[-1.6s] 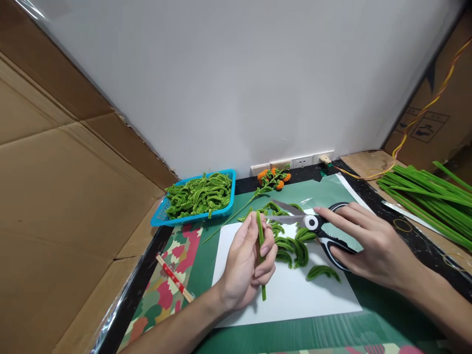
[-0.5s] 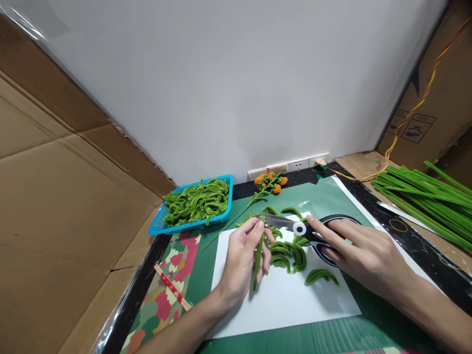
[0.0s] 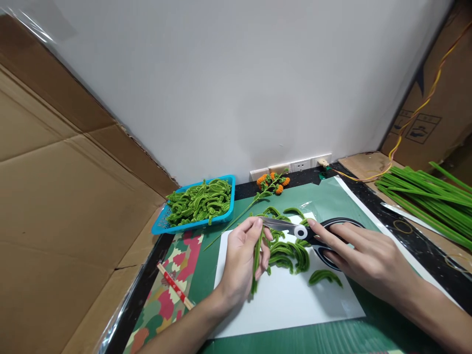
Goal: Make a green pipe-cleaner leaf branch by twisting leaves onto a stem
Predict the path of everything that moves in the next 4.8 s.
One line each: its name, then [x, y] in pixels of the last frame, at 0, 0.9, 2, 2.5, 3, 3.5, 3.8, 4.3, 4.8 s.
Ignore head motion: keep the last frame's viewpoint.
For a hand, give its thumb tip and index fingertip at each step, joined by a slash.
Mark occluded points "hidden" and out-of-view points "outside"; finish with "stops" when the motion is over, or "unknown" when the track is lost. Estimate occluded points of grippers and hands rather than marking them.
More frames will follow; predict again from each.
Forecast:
black and white scissors: [305, 233] [303, 235] [304, 247] [306, 250] [308, 252] [324, 221] [344, 199] [337, 202] [339, 207]
green pipe cleaner piece: [257, 256] [257, 254] [270, 269] [273, 270] [276, 271] [269, 272] [308, 267] [310, 282] [321, 287]
green pipe cleaner piece: [254, 275] [253, 273] hidden hidden hidden [262, 293] [272, 301] [290, 316] [290, 316]
left hand: [265, 218]/[267, 233] [268, 220]/[271, 235] [288, 237]/[293, 258] [288, 239]/[297, 260] [290, 239]/[299, 262] [289, 235]/[289, 242] [307, 261]/[310, 267] [324, 290]/[329, 289] [321, 288]/[335, 283]
right hand: [331, 240]/[312, 224] [325, 246]/[311, 227] [328, 257]/[310, 234] [330, 262]/[312, 242] [332, 267]/[314, 247] [342, 236]/[329, 219] [351, 212]/[344, 186] [351, 213]/[338, 198] [355, 216]/[347, 207]

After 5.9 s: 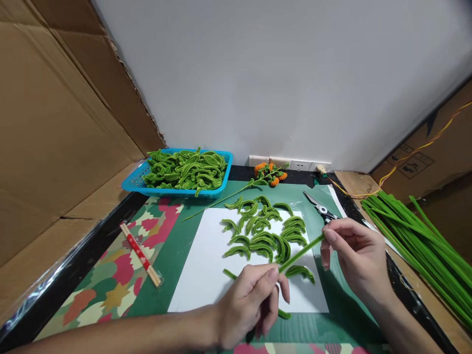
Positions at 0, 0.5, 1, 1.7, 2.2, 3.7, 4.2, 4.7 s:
green pipe cleaner piece: [296, 257] [298, 264] [296, 263] [306, 253] [292, 267] [295, 244] [293, 242] [290, 242]
left hand: [280, 264]/[284, 301] [287, 282]/[290, 318] [288, 285]/[281, 308] [302, 307]/[285, 290] [287, 274]/[279, 300] [284, 235]/[283, 247] [283, 233]/[280, 243] [282, 232]/[276, 243]
right hand: [325, 232]/[323, 232] [299, 257]/[290, 252] [303, 251]/[291, 229] [306, 242]/[307, 237] [305, 255]/[285, 231] [310, 253]/[305, 237] [310, 251]/[305, 252] [306, 253]/[303, 252]

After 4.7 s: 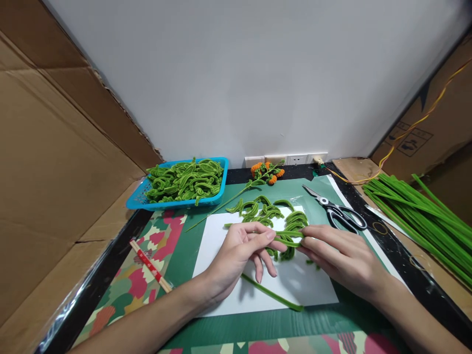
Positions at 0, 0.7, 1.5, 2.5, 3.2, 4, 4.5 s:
green pipe cleaner piece: [289, 239] [289, 238] [288, 238] [295, 241] [300, 244] [300, 239] [292, 265]
left hand: [280, 230]/[276, 242] [279, 230]/[277, 240] [280, 230]/[273, 242] [287, 241]/[278, 249] [286, 242]/[277, 249] [284, 243]/[280, 244] [283, 279]/[286, 273]
right hand: [307, 248]/[304, 248] [314, 245]/[307, 251] [313, 246]/[304, 250] [326, 246]/[315, 256] [332, 263]/[317, 255] [324, 240]/[326, 237] [306, 253]/[306, 259]

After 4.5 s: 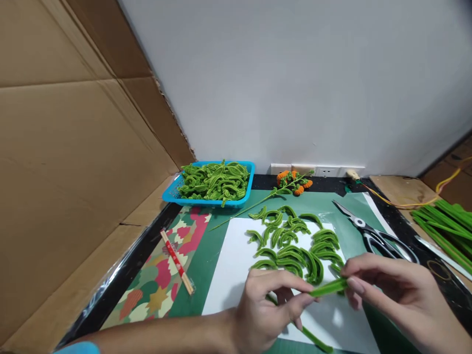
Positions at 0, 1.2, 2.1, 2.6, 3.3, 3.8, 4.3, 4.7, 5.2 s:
green pipe cleaner piece: [327, 288] [326, 289] [327, 289] [332, 286] [329, 281] [325, 283] [321, 276] [325, 276] [319, 274]
left hand: [314, 302]/[319, 296] [311, 299]/[301, 291] [314, 299]/[304, 297] [313, 289]/[306, 293] [307, 279]/[303, 286] [299, 267]/[296, 275] [299, 262]/[294, 268] [300, 259]/[301, 268] [303, 259]/[298, 271]
right hand: [346, 279]/[344, 285] [344, 295]/[352, 297] [343, 298]/[354, 291] [349, 293]/[359, 286] [350, 301]/[363, 294] [342, 306]/[359, 314] [337, 305]/[352, 303] [343, 304]/[358, 304] [337, 296]/[347, 310]

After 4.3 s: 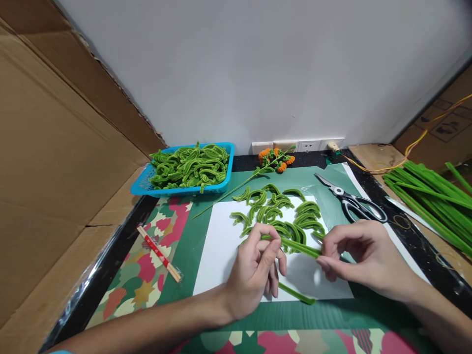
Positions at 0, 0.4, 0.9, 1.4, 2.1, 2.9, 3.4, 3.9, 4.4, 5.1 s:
green pipe cleaner piece: [301, 248] [304, 247] [299, 246] [297, 245] [292, 236] [291, 250] [302, 244] [301, 239] [290, 241] [293, 246]
left hand: [279, 238]/[276, 244] [280, 235]/[283, 244] [284, 235]/[280, 246] [280, 236]/[275, 247] [278, 233]/[276, 240] [288, 248]/[286, 250] [293, 257]/[289, 246] [286, 244]/[285, 245] [283, 235]/[282, 241] [288, 243]/[289, 246]
right hand: [315, 271]/[328, 267] [320, 269]/[333, 267] [315, 263]/[324, 273] [317, 255]/[322, 261] [311, 240]/[311, 242] [298, 260]/[294, 257] [300, 252]/[303, 250] [299, 247]/[301, 238] [311, 245]/[299, 246] [315, 252]/[303, 248]

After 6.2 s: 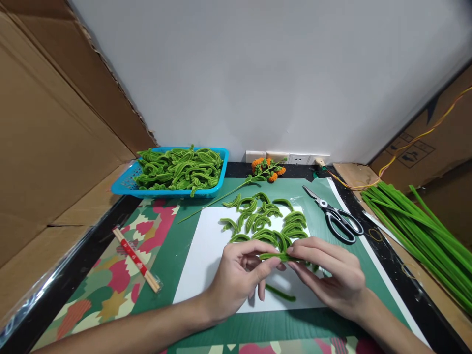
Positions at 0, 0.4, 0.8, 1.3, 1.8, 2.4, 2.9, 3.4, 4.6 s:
green pipe cleaner piece: [280, 257] [279, 258] [279, 255] [279, 254] [281, 257] [280, 258] [279, 254] [279, 255] [264, 246]
left hand: [281, 257]/[280, 257] [284, 261]/[290, 257] [279, 253]/[281, 255] [281, 256]/[284, 255] [281, 258]/[285, 258] [281, 261]/[282, 261] [279, 255]/[278, 255] [281, 257]/[276, 261] [267, 239]/[262, 234]
right hand: [297, 260]/[288, 258] [299, 263]/[287, 266] [302, 258]/[290, 264] [303, 258]/[287, 262] [299, 260]/[292, 261] [294, 263]/[290, 273] [297, 259]/[290, 262] [302, 251]/[296, 249] [338, 218]/[337, 202]

